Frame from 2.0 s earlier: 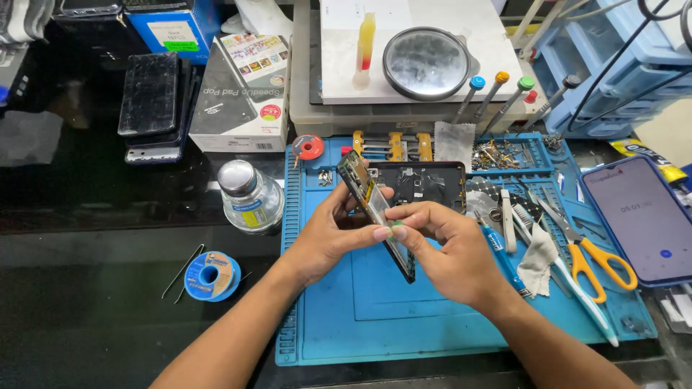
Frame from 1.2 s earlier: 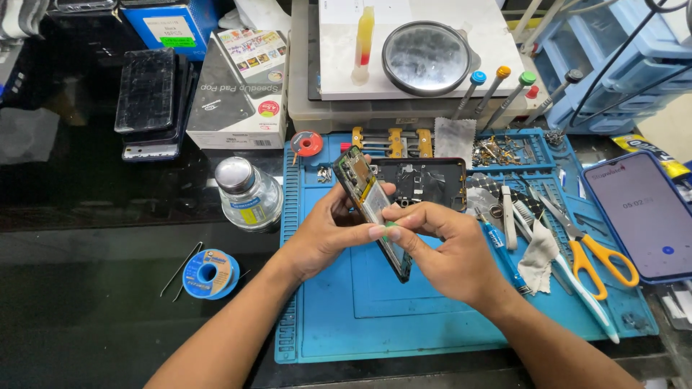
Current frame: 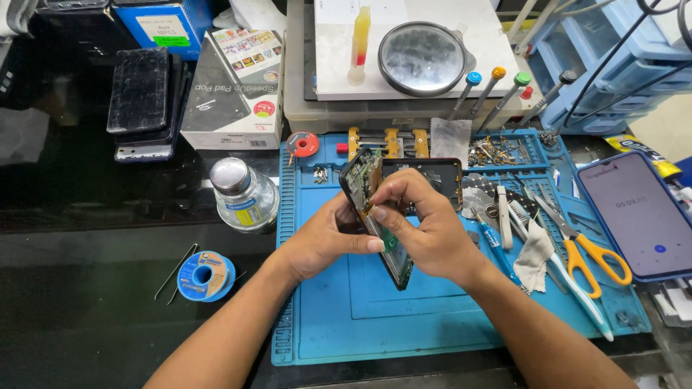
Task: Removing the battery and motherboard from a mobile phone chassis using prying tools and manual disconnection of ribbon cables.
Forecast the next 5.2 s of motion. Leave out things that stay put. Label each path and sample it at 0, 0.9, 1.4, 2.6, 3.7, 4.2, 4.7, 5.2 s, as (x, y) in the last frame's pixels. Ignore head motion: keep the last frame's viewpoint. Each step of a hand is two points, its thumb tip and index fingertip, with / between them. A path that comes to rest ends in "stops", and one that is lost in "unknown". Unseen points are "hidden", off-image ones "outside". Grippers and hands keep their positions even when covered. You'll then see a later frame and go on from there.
phone battery with green pull tab: (388, 240) (389, 241) (385, 221) (382, 215) (384, 214) (386, 216) (402, 214) (414, 200)
left hand: (382, 247)/(386, 193) (388, 246)/(390, 194) (383, 243)/(383, 190) (382, 246)/(382, 190) (384, 244)/(383, 183) (383, 243)/(383, 178) (378, 239)/(377, 180) (376, 236)/(374, 179)
right hand: (376, 206)/(373, 200) (371, 202)/(368, 199) (395, 220)/(391, 204) (392, 236)/(390, 243) (392, 234)/(394, 244) (395, 230)/(397, 242) (423, 209)/(416, 216) (437, 193)/(431, 170)

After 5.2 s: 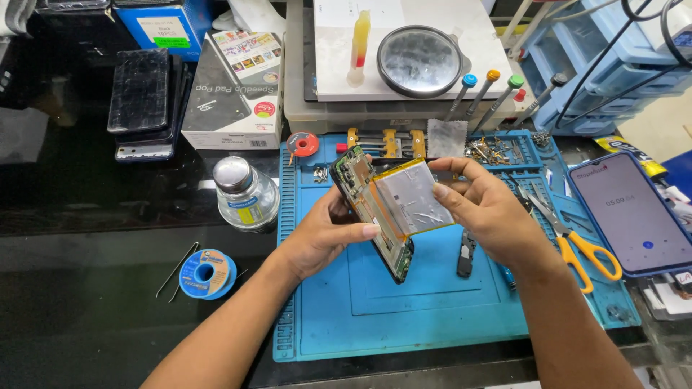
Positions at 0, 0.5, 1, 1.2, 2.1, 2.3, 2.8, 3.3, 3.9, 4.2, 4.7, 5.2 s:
opened phone chassis: (372, 214) (360, 204) (360, 202) (360, 199) (364, 201) (366, 202) (361, 197) (351, 189) (354, 187) (363, 191) (376, 202) (380, 213)
phone battery with green pull tab: (413, 198) (488, 169) (534, 191) (530, 192) (508, 187) (501, 186) (531, 175) (483, 180) (473, 196) (478, 199) (491, 206) (491, 206)
left hand: (377, 234)/(374, 178) (356, 213)/(367, 160) (342, 192)/(366, 161) (337, 187)/(366, 160) (339, 191)/(375, 167) (340, 192)/(372, 165) (339, 189)/(369, 162) (329, 183)/(359, 159) (331, 180)/(361, 156) (352, 192)/(371, 169) (374, 218)/(376, 185) (382, 204)/(383, 184)
right hand: (436, 191)/(430, 170) (505, 165)/(500, 145) (547, 181)/(541, 170) (545, 180)/(539, 172) (504, 207)/(510, 193) (504, 206)/(505, 197) (539, 169)/(535, 166) (496, 190)/(487, 184) (467, 215)/(464, 206) (450, 196)/(446, 181) (408, 219)/(410, 182) (409, 221)/(411, 185)

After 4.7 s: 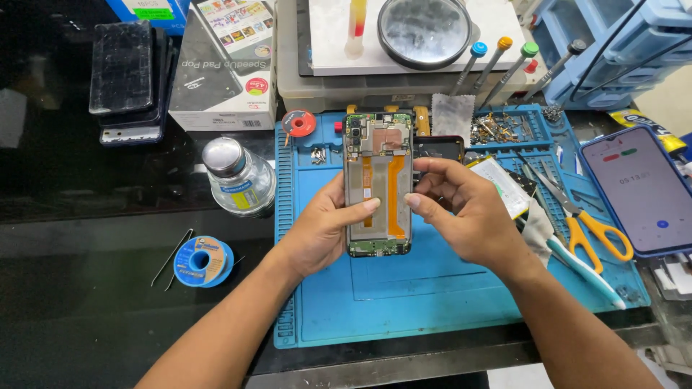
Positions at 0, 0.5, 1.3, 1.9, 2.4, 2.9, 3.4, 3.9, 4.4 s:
opened phone chassis: (378, 185) (382, 196) (390, 211) (393, 212) (394, 212) (395, 212) (396, 214) stops
left hand: (376, 202)/(378, 166) (384, 187)/(385, 165) (398, 204)/(395, 176) (399, 209)/(399, 176) (398, 207)/(399, 176) (400, 210)/(401, 174) (402, 211)/(401, 174) (400, 217)/(403, 185) (398, 212)/(401, 183)
right hand: (412, 202)/(414, 162) (413, 204)/(415, 165) (419, 184)/(419, 176) (417, 186)/(417, 181) (418, 186)/(420, 179) (399, 190)/(401, 177) (397, 183)/(392, 181) (395, 189)/(395, 185) (395, 190)/(390, 190)

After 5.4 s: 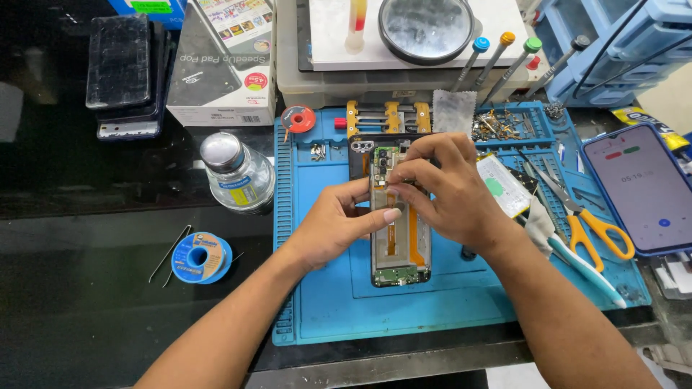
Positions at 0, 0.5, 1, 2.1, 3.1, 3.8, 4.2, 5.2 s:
opened phone chassis: (400, 216) (400, 218) (400, 216) (399, 214) (396, 205) (395, 210) (388, 193) (369, 243)
left hand: (399, 213)/(402, 181) (401, 215)/(404, 180) (399, 213)/(402, 180) (399, 211)/(403, 176) (395, 206)/(396, 172) (399, 208)/(400, 169) (390, 193)/(388, 156) (386, 225)/(398, 216)
right hand: (391, 187)/(395, 179) (394, 187)/(393, 182) (394, 186)/(394, 182) (400, 188)/(397, 170) (419, 178)/(417, 156) (425, 171)/(428, 145) (421, 181)/(446, 126) (433, 226)/(435, 222)

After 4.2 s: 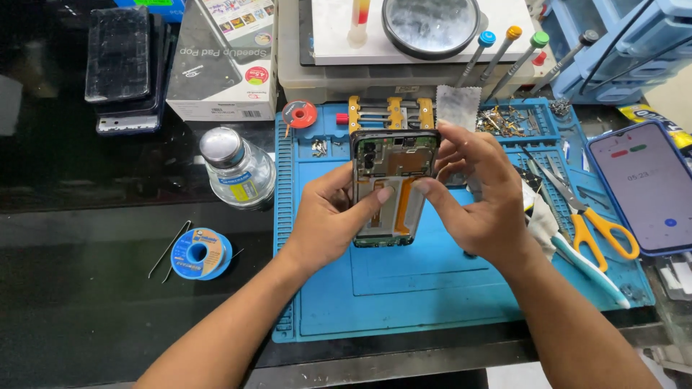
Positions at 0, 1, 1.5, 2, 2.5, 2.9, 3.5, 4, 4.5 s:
opened phone chassis: (390, 190) (371, 241) (371, 244) (376, 215) (368, 201) (369, 205) (365, 205) stops
phone battery with green pull tab: (509, 184) (509, 184) (509, 184) (509, 184) (509, 184) (509, 184) (494, 179) (510, 166) (500, 165)
left hand: (392, 191)/(391, 153) (387, 222)/(400, 214) (388, 225)/(409, 215) (382, 197)/(391, 178) (370, 186)/(358, 154) (372, 182)/(363, 159) (370, 181)/(361, 157) stops
right hand: (424, 178)/(450, 122) (435, 224)/(438, 220) (432, 228)/(435, 226) (431, 194)/(431, 176) (450, 173)/(449, 155) (565, 154)/(570, 154) (480, 218)/(483, 163) (553, 181)/(517, 171) (527, 205)/(520, 209)

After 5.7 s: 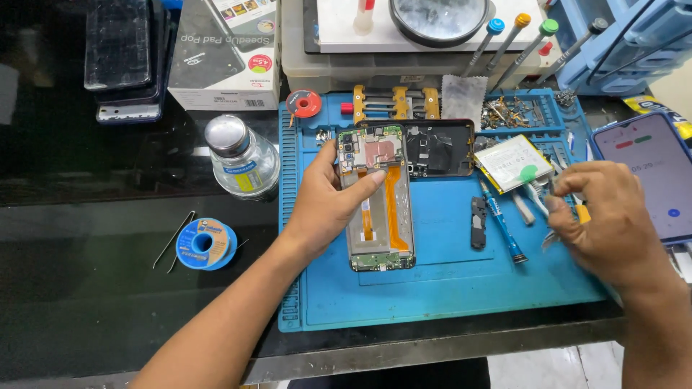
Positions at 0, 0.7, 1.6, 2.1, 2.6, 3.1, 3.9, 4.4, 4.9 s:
opened phone chassis: (376, 198) (366, 214) (371, 217) (371, 218) (375, 214) (380, 205) (393, 195) stops
metal tweezers: (556, 229) (444, 147) (437, 163) (436, 165) (436, 162) (437, 155) (451, 141) (459, 148) (460, 148)
small white cloth: (555, 207) (518, 230) (518, 230) (518, 230) (518, 230) (518, 230) (518, 230) hidden hidden
left hand: (382, 173)/(372, 151) (374, 158)/(365, 162) (383, 166)/(372, 171) (385, 168)/(373, 170) (390, 165)/(374, 171) (395, 150)/(384, 150) (409, 150)/(395, 136) (398, 169)/(388, 133) (398, 168)/(386, 135)
right hand: (554, 205)/(558, 195) (432, 156)/(431, 141) (430, 169)/(428, 157) (426, 171)/(427, 165) (425, 168)/(426, 170) (433, 160)/(428, 159) (448, 145)/(440, 140) (433, 153)/(427, 123) (434, 148)/(431, 142)

